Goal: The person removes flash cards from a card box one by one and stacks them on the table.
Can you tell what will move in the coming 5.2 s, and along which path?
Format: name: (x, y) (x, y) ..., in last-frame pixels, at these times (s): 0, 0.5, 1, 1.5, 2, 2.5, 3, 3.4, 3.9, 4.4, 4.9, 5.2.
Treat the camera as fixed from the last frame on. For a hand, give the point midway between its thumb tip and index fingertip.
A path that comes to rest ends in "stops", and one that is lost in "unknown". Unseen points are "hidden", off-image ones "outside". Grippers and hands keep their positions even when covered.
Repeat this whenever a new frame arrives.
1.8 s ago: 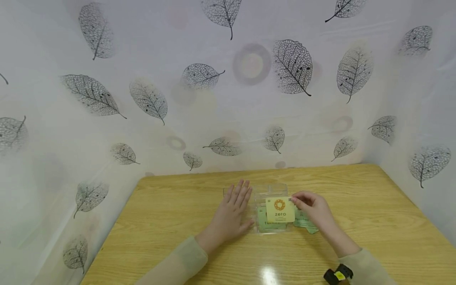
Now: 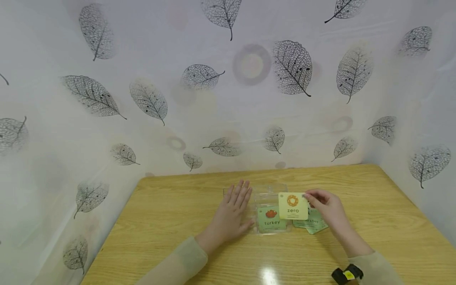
yellow "zero" flash card: (293, 206) (297, 206) (302, 207) (305, 207) (308, 208) (309, 210) (309, 211) (310, 212) (310, 212) (306, 218) stops
right hand: (305, 196) (309, 195) (313, 196) (318, 196) (320, 197) stops

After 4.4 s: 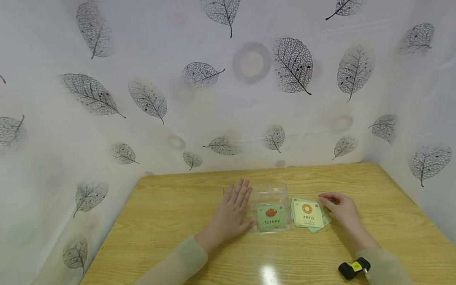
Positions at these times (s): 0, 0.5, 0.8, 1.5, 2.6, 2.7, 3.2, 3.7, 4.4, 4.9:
right hand: (320, 198) (321, 198) (321, 197) (322, 197) (314, 198) (312, 197) (305, 198) (299, 200) (291, 204) (288, 205)

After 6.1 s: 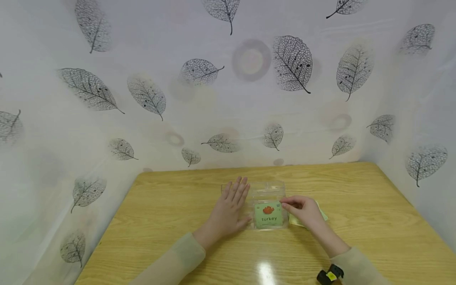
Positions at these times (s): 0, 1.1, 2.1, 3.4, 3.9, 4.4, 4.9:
green "turkey" flash card: (269, 215) (268, 215) (270, 214) (273, 211) (275, 206) (282, 202) (290, 201)
right hand: (282, 205) (280, 208) (281, 207) (284, 200) (287, 195) (294, 190) (301, 188)

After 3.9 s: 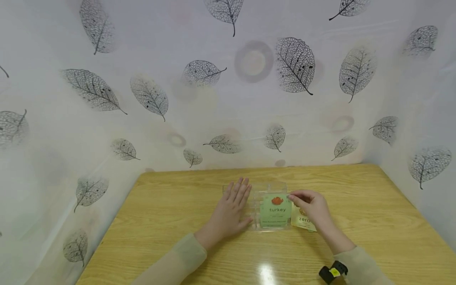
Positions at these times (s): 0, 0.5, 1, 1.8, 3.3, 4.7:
green "turkey" flash card: (277, 207) (284, 203) (292, 202) (301, 200) (307, 209) (309, 212)
right hand: (289, 196) (296, 191) (302, 189) (313, 187) (318, 197) (318, 199)

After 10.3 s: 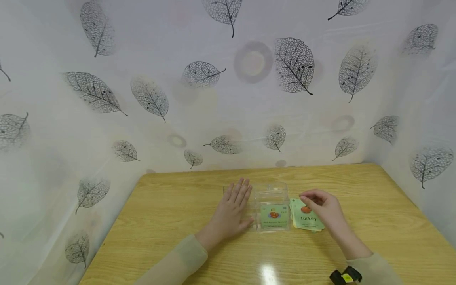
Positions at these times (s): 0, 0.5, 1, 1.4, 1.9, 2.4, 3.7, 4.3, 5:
right hand: (301, 197) (295, 201) (291, 204) (290, 205) (289, 206) (288, 208) (286, 209) (287, 208) (289, 203)

